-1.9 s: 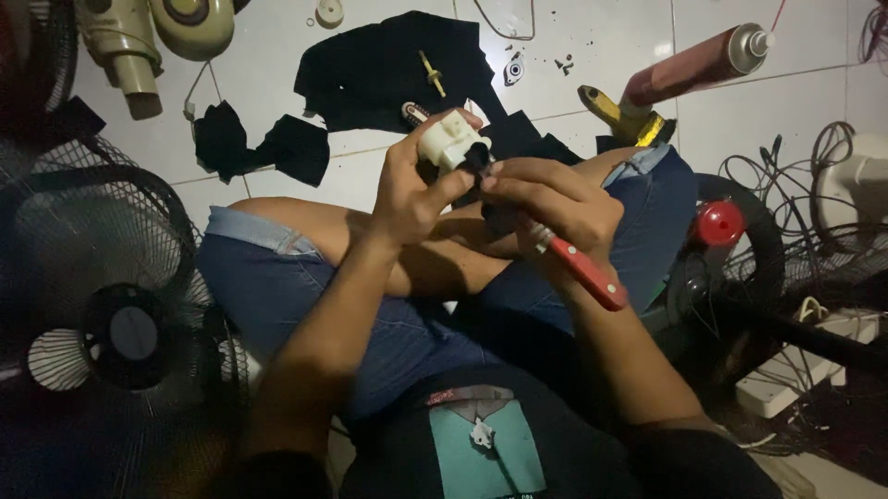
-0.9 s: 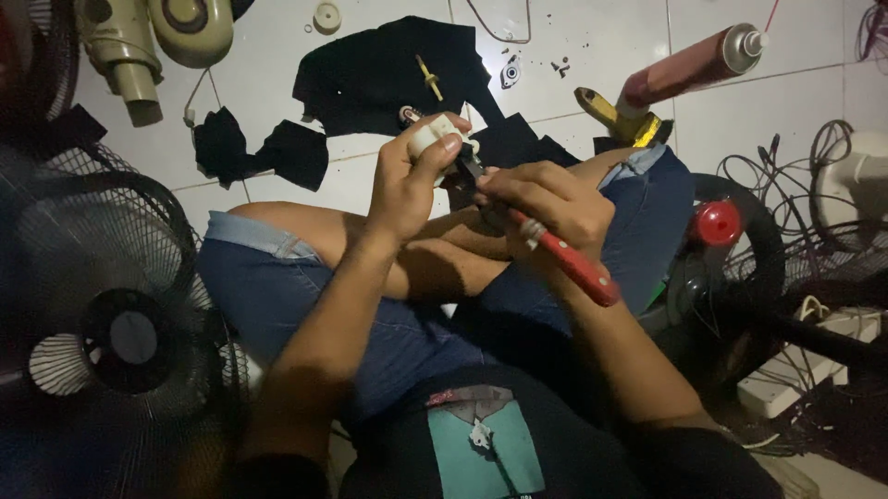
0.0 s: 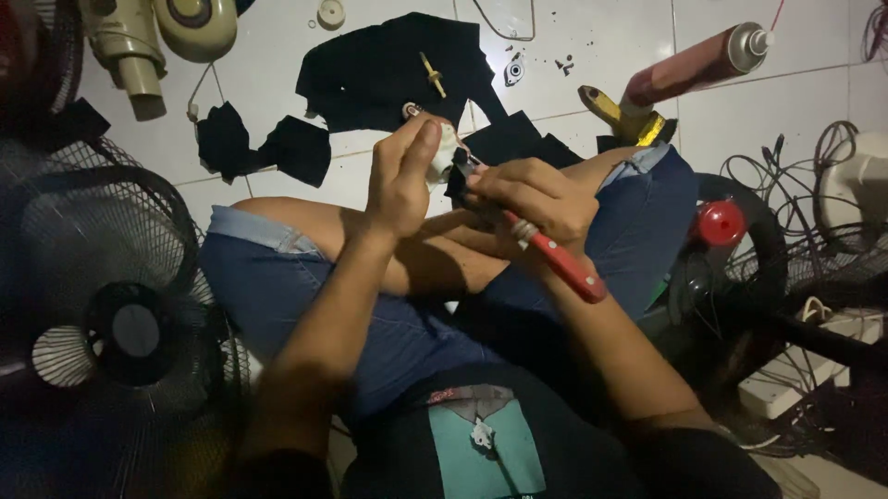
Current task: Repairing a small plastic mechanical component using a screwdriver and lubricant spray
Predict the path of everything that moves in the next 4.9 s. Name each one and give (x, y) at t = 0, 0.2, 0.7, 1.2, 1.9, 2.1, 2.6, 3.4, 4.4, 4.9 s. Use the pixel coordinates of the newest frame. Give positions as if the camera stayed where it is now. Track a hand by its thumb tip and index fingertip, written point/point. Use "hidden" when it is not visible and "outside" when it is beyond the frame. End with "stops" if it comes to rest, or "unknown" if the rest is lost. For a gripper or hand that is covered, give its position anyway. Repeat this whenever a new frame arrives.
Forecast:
white plastic gearbox housing: (441, 150) (443, 155) (435, 156) (442, 149) (436, 150) (436, 151) (434, 150) (429, 148) (432, 140) (432, 119)
red-handled knife: (538, 241) (540, 242) (556, 188) (534, 238) (520, 231) (525, 210) (610, 188) (605, 151) (605, 139) (595, 125)
small black wiping rag: (462, 180) (460, 188) (464, 190) (467, 185) (462, 191) (461, 190) (498, 187) (497, 210) (498, 204) (509, 190)
left hand: (431, 125)/(459, 147) (435, 131)/(452, 159) (432, 120)/(430, 167) (432, 121)/(443, 163) (434, 117)/(436, 168) (425, 123)/(423, 172) (426, 116)/(463, 142) (398, 121)/(452, 136) (391, 105)/(443, 125) (398, 97)/(437, 98)
right hand: (494, 211)/(473, 180) (510, 194)/(472, 182) (454, 204)/(456, 176) (458, 224)/(459, 185) (467, 198)/(459, 179) (477, 187)/(452, 175) (536, 162)/(526, 156) (498, 186)/(540, 204) (492, 182)/(554, 203) (523, 148)/(554, 167)

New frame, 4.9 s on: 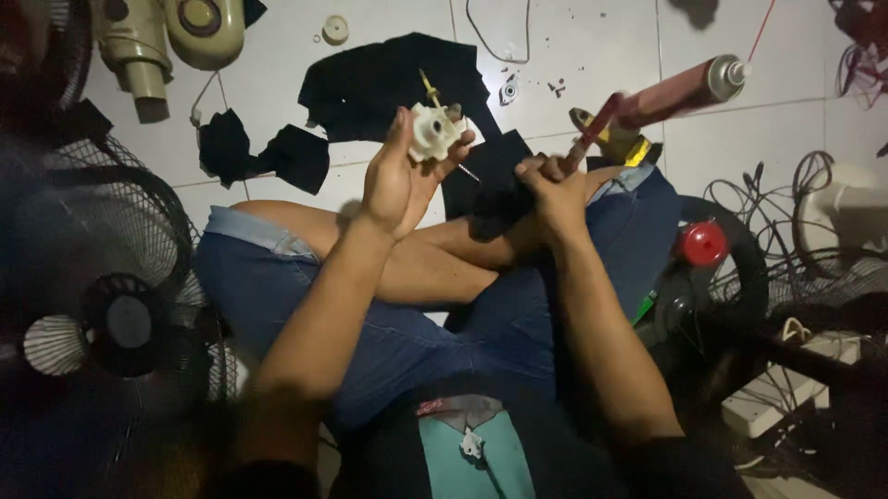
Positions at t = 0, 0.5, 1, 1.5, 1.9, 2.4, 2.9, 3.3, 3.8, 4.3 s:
white plastic gearbox housing: (431, 133) (412, 106) (413, 99) (383, 85) (374, 55) (361, 47) (379, 51) (377, 63) (371, 58) (371, 66)
red-handled knife: (583, 144) (532, 115) (519, 92) (509, 30) (433, 158) (449, 163) stops
small black wiping rag: (502, 205) (479, 191) (480, 152) (482, 143) (451, 182) hidden hidden hidden hidden hidden
cream plastic shaft: (430, 89) (430, 89) (430, 89) (430, 89) (430, 89) (430, 89) (418, 83) (433, 49) (436, 52) (462, 56)
small tan gear: (433, 93) (433, 93) (433, 93) (433, 93) (433, 93) (433, 93) (420, 85) (435, 52) (438, 55) (462, 58)
left hand: (400, 111)/(437, 114) (439, 125)/(412, 87) (427, 118)/(404, 71) (407, 96)/(373, 72) (402, 69)/(368, 42) (382, 72)/(349, 38) (404, 66)/(364, 43) (383, 60)/(366, 54) (386, 78)/(365, 43) (385, 90)/(366, 53)
right hand: (517, 165)/(546, 184) (485, 154)/(493, 150) (490, 119)/(490, 130) (514, 73)/(501, 90) (433, 159)/(431, 166) (431, 112)/(438, 113) (426, 104)/(431, 115) (445, 84)/(439, 83) (446, 85)/(440, 85) (475, 84)/(472, 87)

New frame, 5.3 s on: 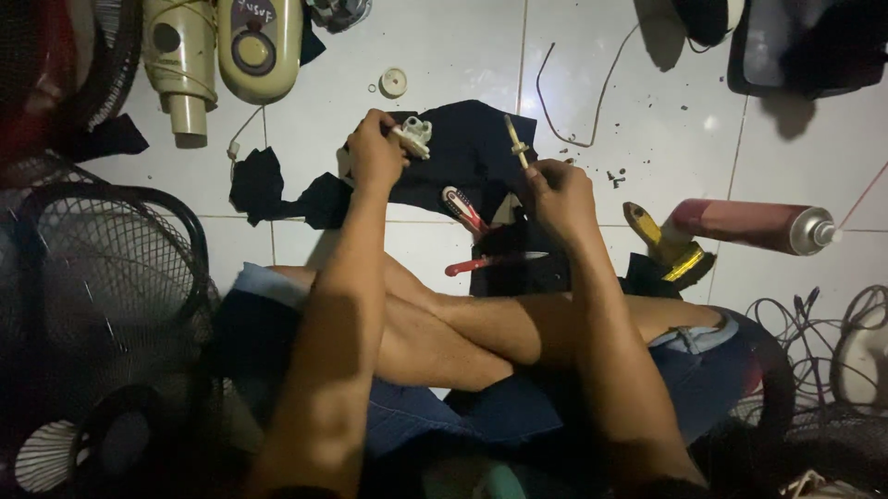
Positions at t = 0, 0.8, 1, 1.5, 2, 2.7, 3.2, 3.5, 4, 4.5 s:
cream plastic shaft: (518, 146) (490, 174) (488, 174) (489, 173) (489, 174) (540, 196) (535, 200) (522, 177) (502, 172) (511, 167)
small tan gear: (519, 148) (491, 175) (489, 175) (491, 175) (490, 175) (540, 198) (535, 204) (521, 190) (502, 173) (511, 170)
left hand: (394, 128)/(393, 127) (368, 86)/(367, 72) (371, 92)/(373, 85) (391, 76)/(397, 71) (409, 41)/(403, 63) (506, 219)/(499, 160) (540, 222)/(533, 191) (514, 186)/(508, 177) (491, 151)/(501, 161) (508, 149)/(517, 157)
right hand: (528, 171)/(524, 172) (501, 192)/(511, 201) (501, 195)/(507, 201) (502, 207)/(505, 206) (506, 202)/(507, 203) (535, 220)/(512, 216) (524, 214)/(508, 216) (516, 218)/(537, 178) (493, 197)/(511, 159) (501, 195)/(514, 164)

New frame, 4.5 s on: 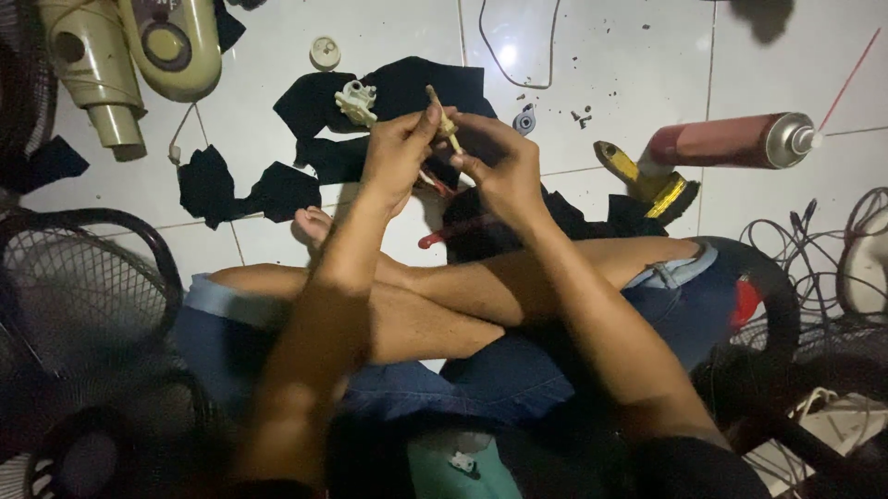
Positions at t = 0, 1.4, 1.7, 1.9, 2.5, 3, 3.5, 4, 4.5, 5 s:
cream plastic shaft: (445, 123) (444, 147) (444, 151) (442, 151) (440, 143) (445, 135) (448, 139) (449, 143) (458, 153) (438, 128)
left hand: (442, 104)/(458, 112) (445, 127)/(446, 136) (444, 132)/(449, 140) (445, 132)/(452, 140) (445, 127)/(448, 142) (423, 142)/(442, 132) (416, 139)/(445, 129) (394, 115)/(410, 84) (450, 149)/(455, 146) (447, 130)/(455, 125)
right hand: (447, 156)/(453, 120) (437, 171)/(439, 137) (440, 172)/(441, 145) (439, 170)/(441, 143) (441, 159)/(447, 137) (452, 142)/(455, 132) (455, 153)/(458, 146) (466, 160)/(462, 151) (464, 163)/(464, 150) (574, 192)/(589, 190)

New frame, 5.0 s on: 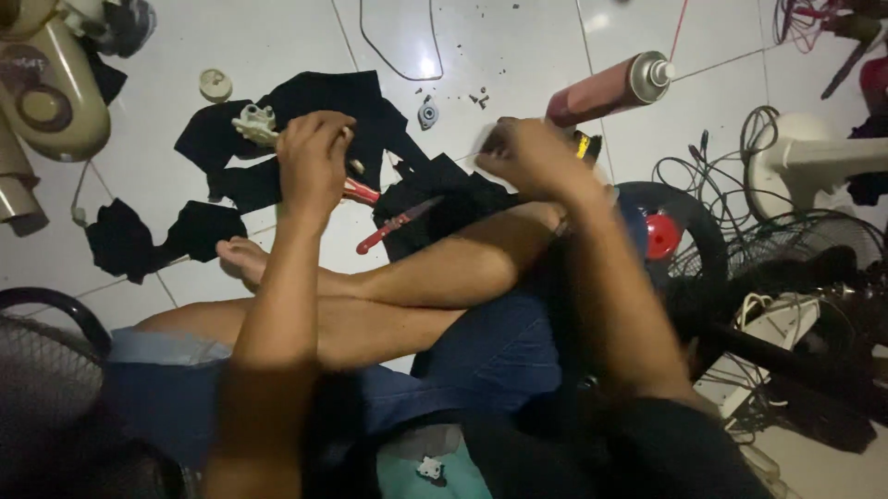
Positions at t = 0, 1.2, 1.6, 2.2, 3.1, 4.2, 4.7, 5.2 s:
cream plastic shaft: (340, 133) (331, 134) (306, 137) (255, 145) (276, 122) (272, 147) (294, 143) (300, 133)
red lubricant spray can: (609, 90) (609, 90) (609, 90) (609, 90) (609, 90) (612, 64) (429, 187) (409, 196)
left hand: (349, 133)/(356, 127) (361, 134)/(366, 130) (337, 113)/(338, 109) (261, 146)/(259, 122) (270, 119)/(271, 110) (268, 130)/(269, 116) (267, 123)/(292, 114) (296, 120)/(303, 108)
right hand: (477, 163)/(493, 160) (584, 147)/(592, 144) (602, 141)/(608, 141) (637, 123)/(637, 112) (346, 116)/(346, 115) (625, 58)/(719, 58) (417, 204)/(403, 162) (396, 227)/(381, 181)

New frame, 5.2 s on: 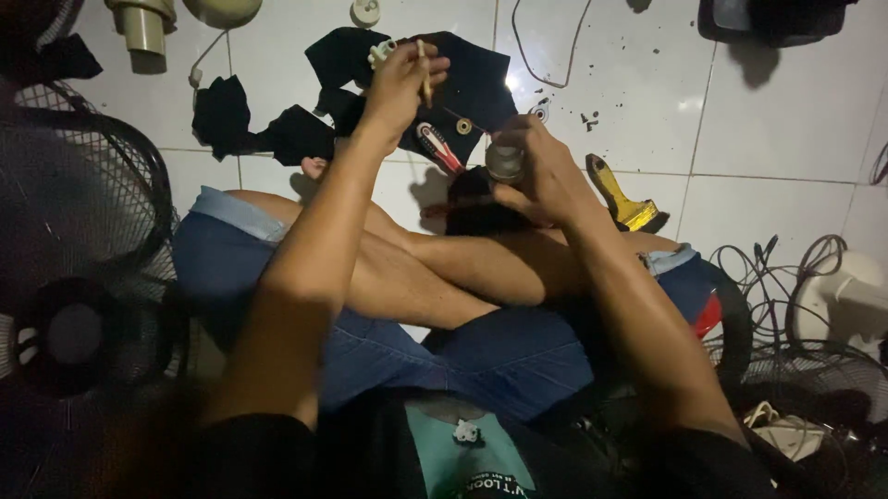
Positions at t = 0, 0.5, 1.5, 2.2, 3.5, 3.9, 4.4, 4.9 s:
cream plastic shaft: (423, 73) (337, 65) (203, 80) (418, 72) (459, 125) (481, 113) (493, 115) (465, 106)
red lubricant spray can: (511, 166) (521, 165) (542, 164) (540, 164) (515, 190) (525, 221) (527, 220) (528, 203)
black cloth scrap: (297, 134) (295, 131) (286, 112) (404, 144) (456, 163) (491, 141) (490, 138) (481, 151)
left hand: (426, 60)/(436, 52) (336, 89)/(338, 91) (246, 101)/(278, 46) (428, 82)/(438, 63) (471, 136)/(493, 121) (494, 124)/(519, 104) (494, 140)/(499, 97) (471, 107)/(463, 85)
right hand: (489, 189)/(497, 140) (503, 179)/(511, 128) (527, 169)/(539, 116) (517, 171)/(542, 119) (524, 164)/(523, 82) (544, 211)/(514, 111) (543, 227)/(506, 103) (542, 180)/(547, 79)

